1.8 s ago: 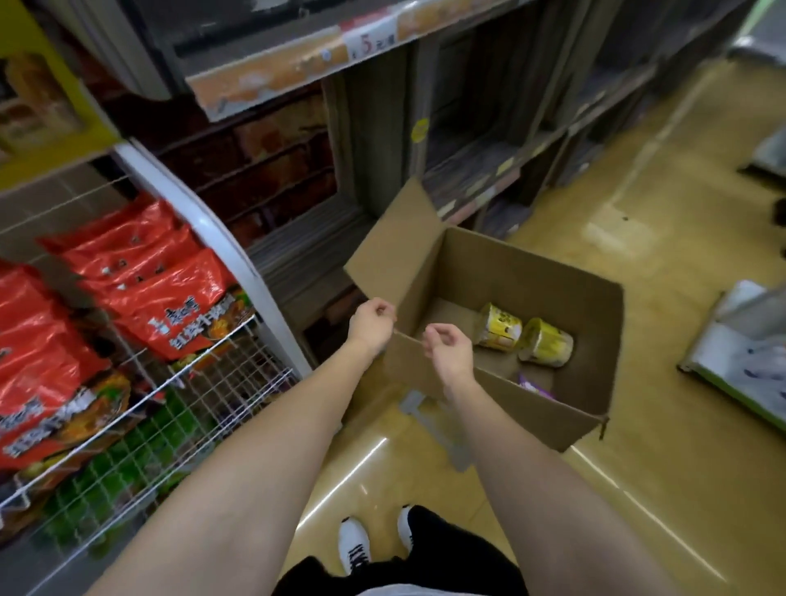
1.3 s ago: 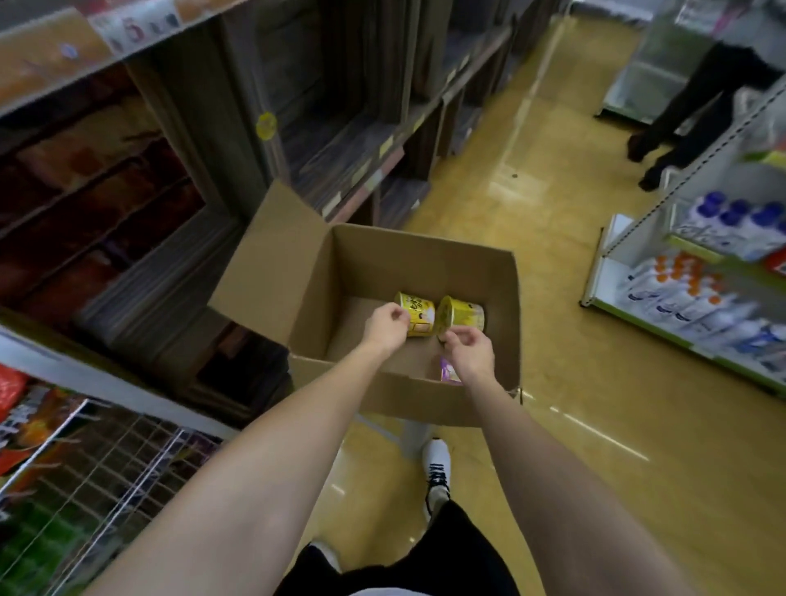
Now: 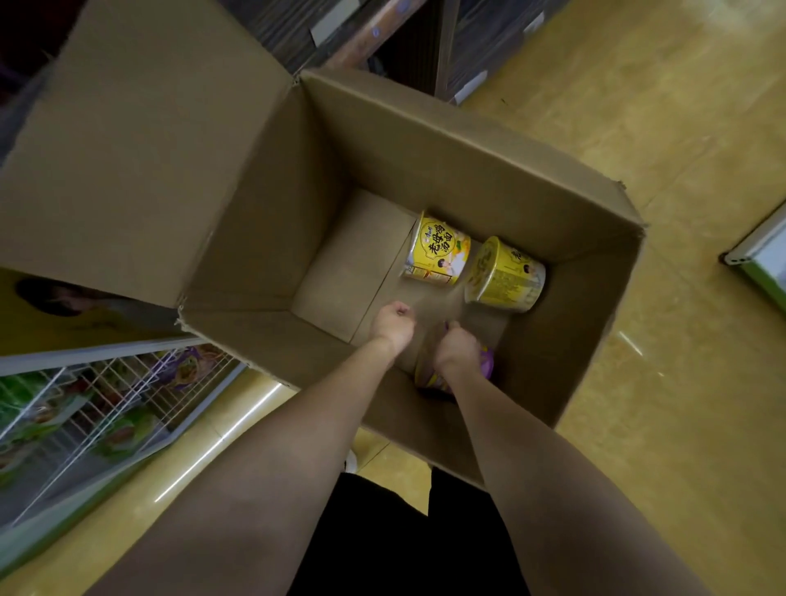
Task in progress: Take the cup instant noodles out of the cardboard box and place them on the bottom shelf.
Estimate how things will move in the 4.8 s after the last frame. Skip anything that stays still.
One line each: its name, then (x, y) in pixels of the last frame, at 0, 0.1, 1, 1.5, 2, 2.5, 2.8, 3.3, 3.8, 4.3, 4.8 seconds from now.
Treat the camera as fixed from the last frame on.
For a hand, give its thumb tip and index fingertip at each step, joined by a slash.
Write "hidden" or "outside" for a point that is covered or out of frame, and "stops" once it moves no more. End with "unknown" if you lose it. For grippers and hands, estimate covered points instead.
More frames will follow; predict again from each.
purple instant noodle cup: (452, 367) (447, 366) (236, 309) (73, 437) (54, 554) (89, 556) (126, 504) (195, 403) (199, 346) (196, 343) (194, 337)
left hand: (407, 317)/(415, 321) (400, 319)/(409, 322) (211, 277)/(196, 246) (34, 406)/(34, 374) (7, 550)/(9, 524) (50, 541)/(69, 524) (99, 496)/(110, 484) (172, 402)/(176, 397) (176, 349)/(178, 342) (169, 349)/(175, 340) (173, 348)/(170, 343)
right hand: (443, 341)/(444, 328) (444, 341)/(446, 326) (313, 318)/(318, 274) (128, 394)/(129, 397) (75, 516)/(97, 504) (109, 531)/(123, 518) (146, 475)/(144, 481) (211, 387)/(211, 382) (209, 342)/(209, 333) (195, 336)/(208, 322) (206, 335)/(208, 329)

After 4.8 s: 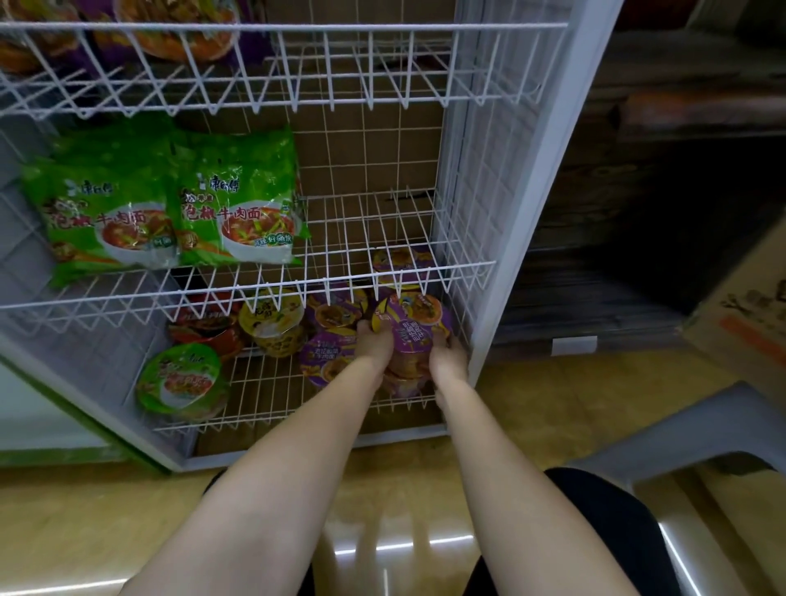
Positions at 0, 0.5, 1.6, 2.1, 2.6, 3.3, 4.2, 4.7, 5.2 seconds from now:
left hand: (381, 316)/(367, 319) (375, 305)/(370, 305) (379, 314)/(367, 317) (377, 329)/(361, 327) (386, 341)/(399, 339) unknown
right hand: (440, 327)/(432, 331) (436, 321)/(437, 324) (434, 322)/(445, 334) (438, 335)/(436, 345) (483, 291)/(482, 300) unknown

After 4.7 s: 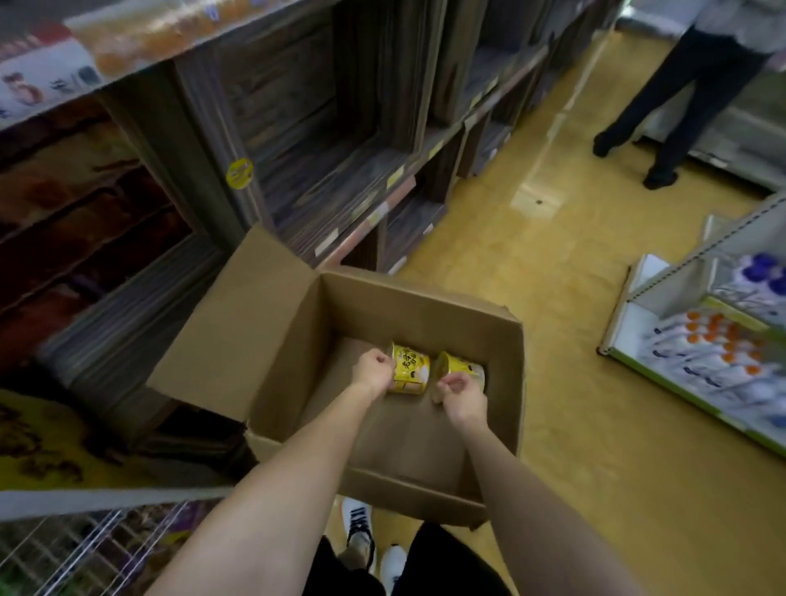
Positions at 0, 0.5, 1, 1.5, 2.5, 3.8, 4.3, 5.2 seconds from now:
yellow instant noodle cup: (409, 370) (407, 367) (406, 367) (387, 341) (227, 454) outside outside outside
left hand: (389, 364)/(392, 369) (385, 363)/(388, 359) (384, 361)/(395, 352) (366, 342)/(383, 332) (188, 475)/(186, 473) outside outside outside
right hand: (443, 385)/(444, 385) (416, 365)/(425, 365) (405, 359)/(421, 359) (382, 322)/(413, 335) (261, 441)/(259, 456) outside outside outside/(125, 588)

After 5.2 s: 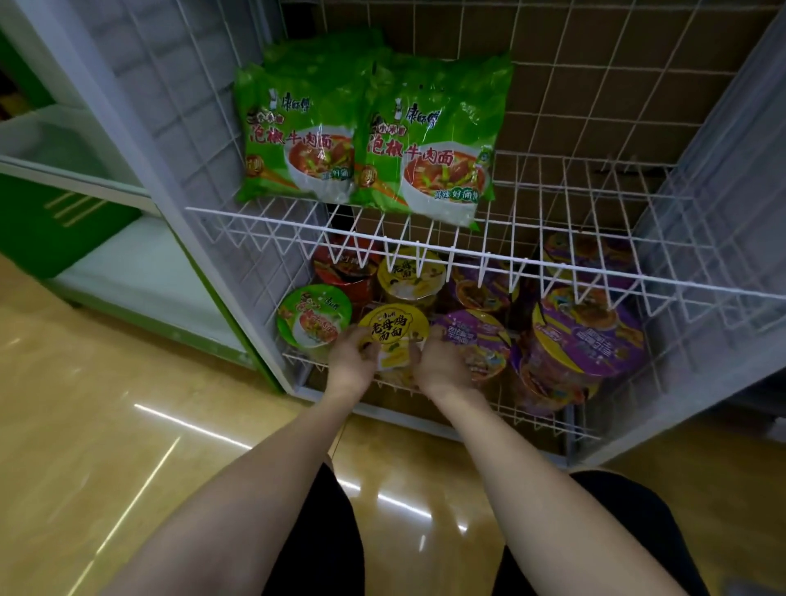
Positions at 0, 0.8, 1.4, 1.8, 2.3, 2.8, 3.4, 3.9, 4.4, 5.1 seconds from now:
purple instant noodle cup: (586, 338) (586, 338) (586, 338) (586, 338) (586, 338) (586, 338) (584, 338) (580, 330) (574, 331) (567, 338)
left hand: (377, 344)/(373, 333) (381, 348)/(372, 333) (377, 340)/(370, 325) (374, 346)/(366, 328) (393, 356)/(394, 317) (387, 346)/(397, 322) (528, 311)/(529, 301) (560, 332)/(543, 313) (531, 305)/(527, 287) (555, 328)/(540, 299)
right hand: (415, 339)/(429, 334) (412, 352)/(411, 327) (410, 356)/(407, 320) (404, 355)/(400, 327) (443, 365)/(445, 327) (441, 359)/(455, 330) (544, 340)/(569, 313) (551, 347)/(581, 312) (576, 329)/(610, 295) (584, 327)/(617, 338)

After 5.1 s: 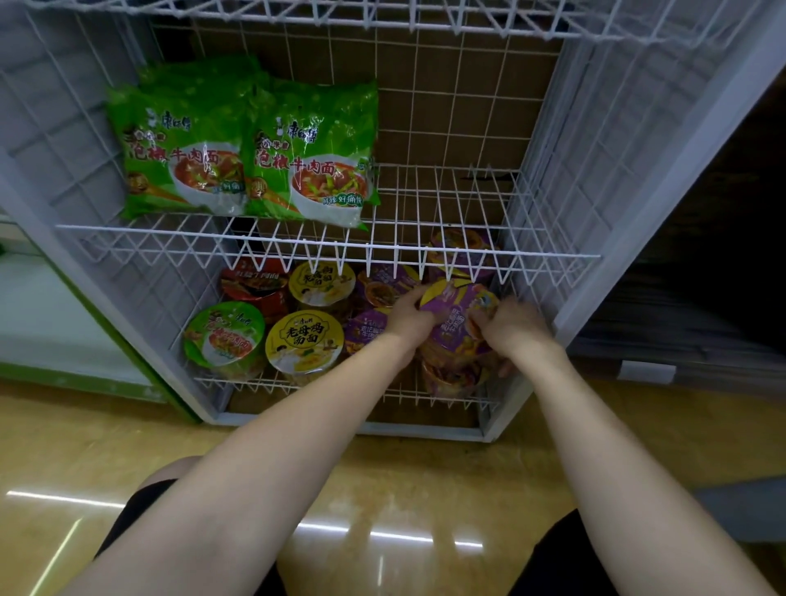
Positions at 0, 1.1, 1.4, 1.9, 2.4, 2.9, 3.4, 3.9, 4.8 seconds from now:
left hand: (447, 311)/(434, 289) (440, 299)/(434, 292) (443, 302)/(435, 289) (450, 311)/(436, 291) (336, 346)/(334, 328) (329, 368)/(335, 332) (331, 359)/(336, 332) (329, 354)/(333, 336) (338, 355)/(333, 345)
right hand: (469, 306)/(497, 313) (476, 307)/(485, 292) (475, 313)/(484, 290) (475, 317)/(483, 290) (384, 326)/(377, 316) (375, 357)/(373, 347) (358, 365)/(370, 351) (359, 365)/(362, 346) (379, 366)/(368, 354)

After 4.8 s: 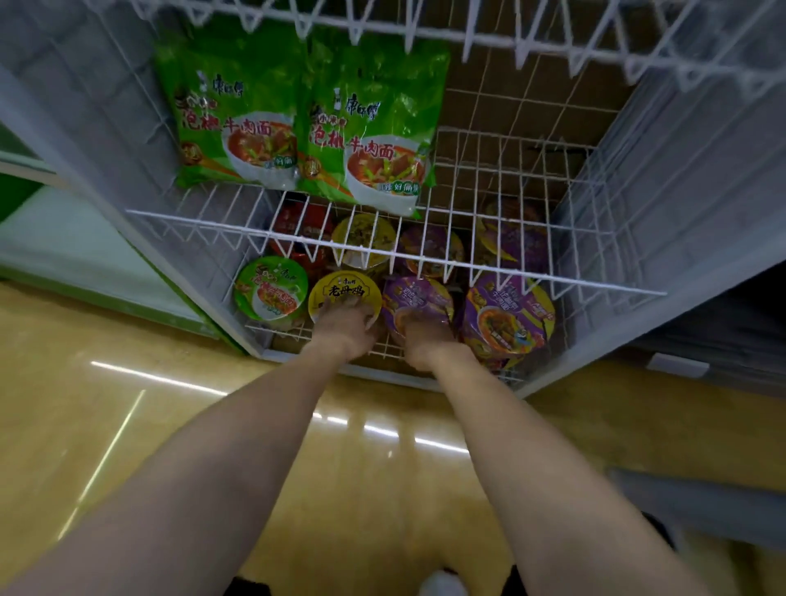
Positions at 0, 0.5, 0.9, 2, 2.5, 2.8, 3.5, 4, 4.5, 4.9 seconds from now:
left hand: (377, 324)/(372, 312) (444, 357)/(437, 335) unknown
right hand: (415, 340)/(404, 325) (505, 375)/(507, 340) unknown

